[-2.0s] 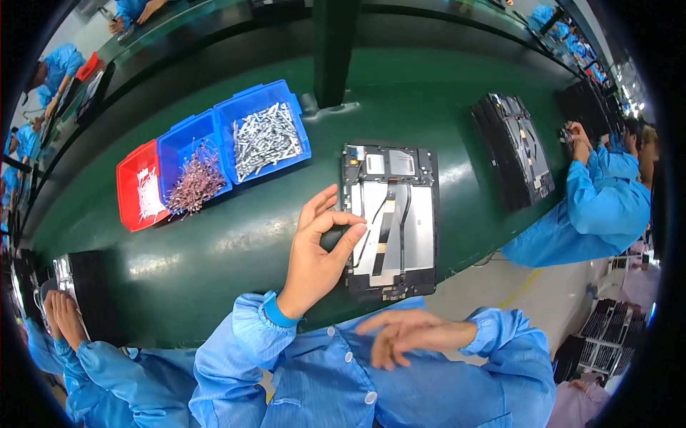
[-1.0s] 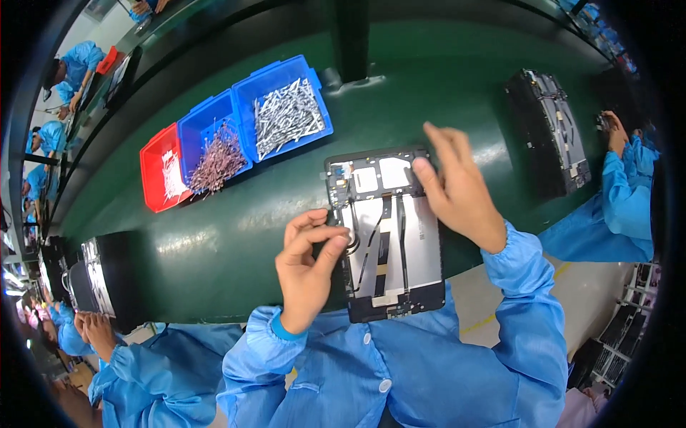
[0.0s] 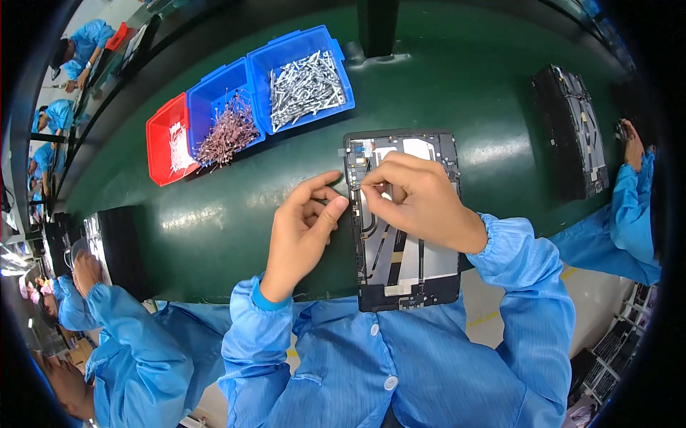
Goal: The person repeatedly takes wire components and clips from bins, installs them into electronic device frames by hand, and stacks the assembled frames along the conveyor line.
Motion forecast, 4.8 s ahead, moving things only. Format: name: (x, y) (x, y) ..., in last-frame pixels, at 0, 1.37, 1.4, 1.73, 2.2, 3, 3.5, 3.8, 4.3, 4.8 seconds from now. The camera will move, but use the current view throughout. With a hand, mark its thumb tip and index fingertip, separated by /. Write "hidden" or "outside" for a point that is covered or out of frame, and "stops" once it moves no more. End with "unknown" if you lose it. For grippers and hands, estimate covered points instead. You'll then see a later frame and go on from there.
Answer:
small silver button strip: hidden hidden hidden hidden hidden (307, 96) (357, 162) (358, 174) (350, 178) (412, 167)
left hand: (345, 204)/(339, 178) (347, 194)/(340, 196) (347, 194)/(340, 196) (345, 193)/(339, 194) (355, 190)/(346, 182) (349, 170)/(341, 163) (351, 173)/(353, 176) (361, 183)/(357, 182) (338, 173)/(341, 174) (156, 158)/(159, 157)
right hand: (372, 195)/(372, 187) (369, 200)/(369, 195) (369, 200)/(369, 195) (372, 201)/(371, 195) (384, 194)/(387, 188) (317, 95)/(308, 96) (366, 158)/(359, 148) (362, 172)/(362, 171) (365, 185)/(367, 179) (418, 167)/(422, 165)

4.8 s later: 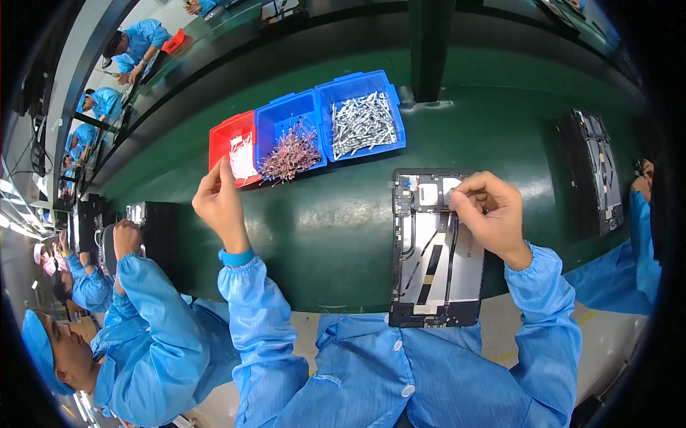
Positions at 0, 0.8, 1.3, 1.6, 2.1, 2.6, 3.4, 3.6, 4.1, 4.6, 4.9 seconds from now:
black tablet frame with foam pad: (437, 247) (448, 243) (417, 141) (419, 142) (421, 145) (423, 149) (423, 150) (427, 152) (460, 157) (460, 218) (471, 215)
small silver button strip: (449, 200) (482, 208) (477, 206) (475, 194) (477, 202) (475, 208) (475, 210) (480, 212) (473, 214) hidden hidden
left hand: (221, 162)/(222, 162) (448, 231)/(452, 227) (434, 193)/(435, 182) (434, 194)/(434, 178) (437, 196)/(431, 180) (438, 200)/(432, 183) (433, 203)/(430, 188) (436, 198)/(431, 181) (442, 202)/(430, 155) (448, 206)/(450, 198) (439, 297)/(418, 202)
right hand: (454, 200)/(457, 199) (488, 207)/(488, 207) (482, 205)/(487, 204) (482, 197)/(484, 195) (485, 203)/(487, 207) (480, 211)/(483, 212) (486, 191)/(485, 191) (488, 191)/(487, 191) (474, 255)/(493, 188) (499, 201)/(481, 190) (502, 205)/(492, 194)

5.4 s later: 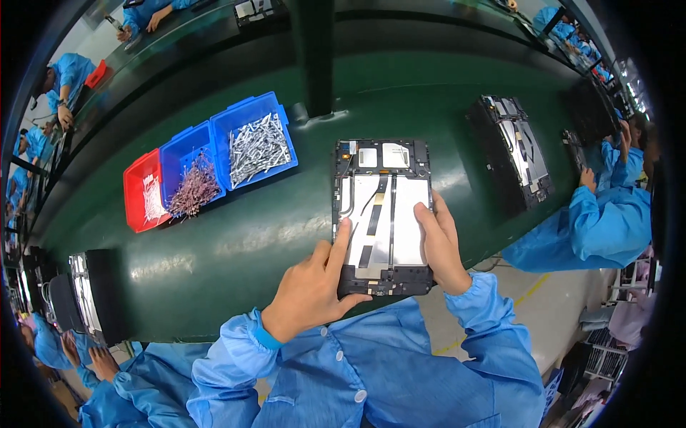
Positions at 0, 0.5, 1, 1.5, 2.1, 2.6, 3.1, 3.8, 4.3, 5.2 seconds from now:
black tablet frame with foam pad: (384, 217) (524, 148) stops
thin wire component: hidden hidden hidden hidden hidden (180, 217) (222, 216) (312, 208) (313, 214) (311, 207)
left hand: (364, 300)/(346, 218) (320, 248)/(302, 208) (313, 241)/(304, 215) (270, 222)/(267, 216) (195, 222)/(188, 219) (177, 220)/(174, 219) (203, 204)/(204, 203) (306, 213)/(310, 204) (307, 221)/(312, 208) (295, 214)/(294, 205)
right hand: (419, 205)/(418, 186) (555, 140)/(548, 126) (549, 135)/(543, 131) (457, 161)/(455, 155) (351, 173)/(360, 178) (350, 174)/(358, 180) (343, 179)/(347, 183) (319, 214)/(315, 212) (321, 221)/(318, 214) (346, 188)/(348, 184)

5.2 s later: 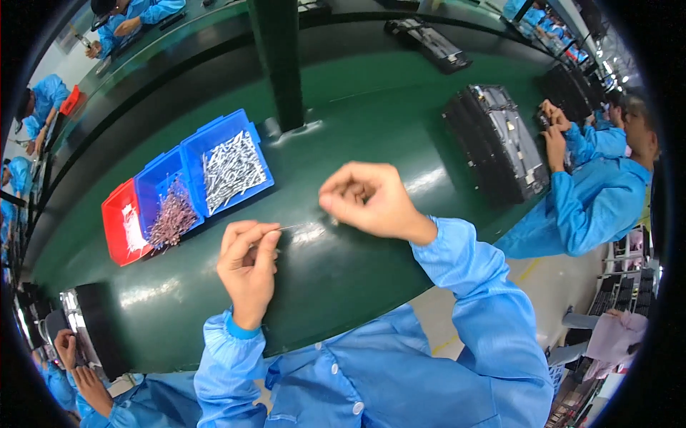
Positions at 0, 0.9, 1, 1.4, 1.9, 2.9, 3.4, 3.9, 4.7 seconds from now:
black tablet frame with foam pad: (429, 45) (407, 36) (410, 35) (393, 68) (371, 233) (342, 278) stops
thin wire component: (292, 226) (317, 227) (320, 229) (312, 228) (329, 240) (295, 282) (285, 267) (288, 260) (287, 262)
left hand: (276, 235)/(274, 226) (305, 232)/(305, 227) (307, 232)/(307, 227) (305, 234)/(304, 229) (319, 245)/(320, 237) (290, 291)/(290, 281) (277, 272)/(275, 263) (281, 267)/(279, 260) (282, 264)/(279, 266)
right hand: (325, 204)/(327, 199) (428, 53)/(428, 57) (427, 55)/(426, 60) (395, 103)/(397, 105) (380, 347)/(361, 323) (358, 197)/(361, 185) (297, 275)/(294, 266) (305, 265)/(303, 259) (302, 268)/(308, 261)

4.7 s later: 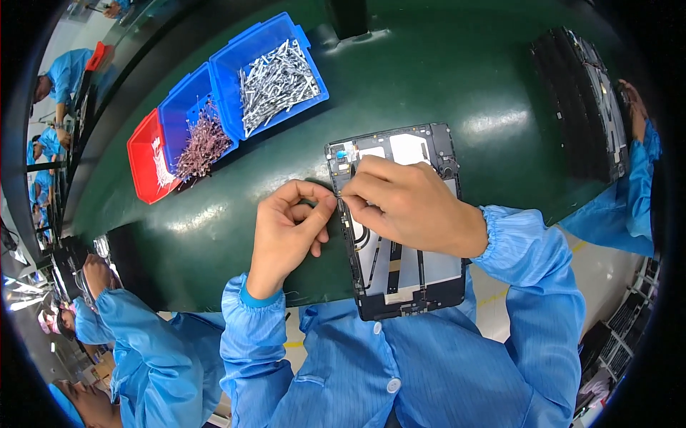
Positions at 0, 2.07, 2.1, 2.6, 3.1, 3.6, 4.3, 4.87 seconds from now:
small silver button strip: hidden hidden hidden (282, 77) (318, 169) (300, 146) (314, 176) (395, 119)
left hand: (333, 199)/(329, 201) (344, 183)/(337, 182) (344, 181)/(338, 181) (330, 171)/(328, 170) (312, 180)/(324, 191) (300, 162)/(317, 160) (302, 173)/(311, 173) (148, 183)/(146, 175)
right hand: (357, 207)/(365, 199) (297, 87)/(295, 76) (297, 84)/(295, 75) (288, 83)/(293, 76) (336, 164)/(332, 156) (320, 141)/(313, 133) (334, 178)/(328, 170) (399, 122)/(401, 118)

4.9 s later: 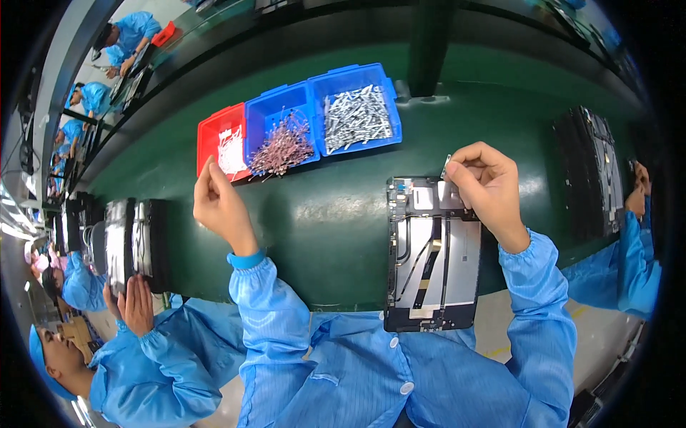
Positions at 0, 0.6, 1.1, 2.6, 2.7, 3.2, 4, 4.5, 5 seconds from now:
black tablet frame with foam pad: (433, 254) (432, 257) (417, 135) (412, 141) (411, 141) (420, 146) (424, 149) (438, 154) (393, 137)
small silver button strip: (446, 167) (456, 223) (534, 165) (474, 208) (473, 207) (474, 214) (476, 218) (484, 221) (398, 193)
left hand: (216, 166)/(213, 159) (421, 259)/(418, 250) (436, 185)/(431, 185) (432, 194)/(426, 179) (431, 195)/(427, 180) (437, 196)/(432, 177) (433, 201)/(431, 176) (437, 195)/(431, 154) (417, 194)/(414, 184)
right hand: (448, 170)/(450, 167) (459, 224)/(463, 227) (543, 174)/(545, 164) (482, 208)/(484, 209) (481, 210)/(486, 211) (481, 216)/(491, 219) (484, 195)/(485, 187) (488, 202)/(496, 182) (483, 245)/(497, 184)

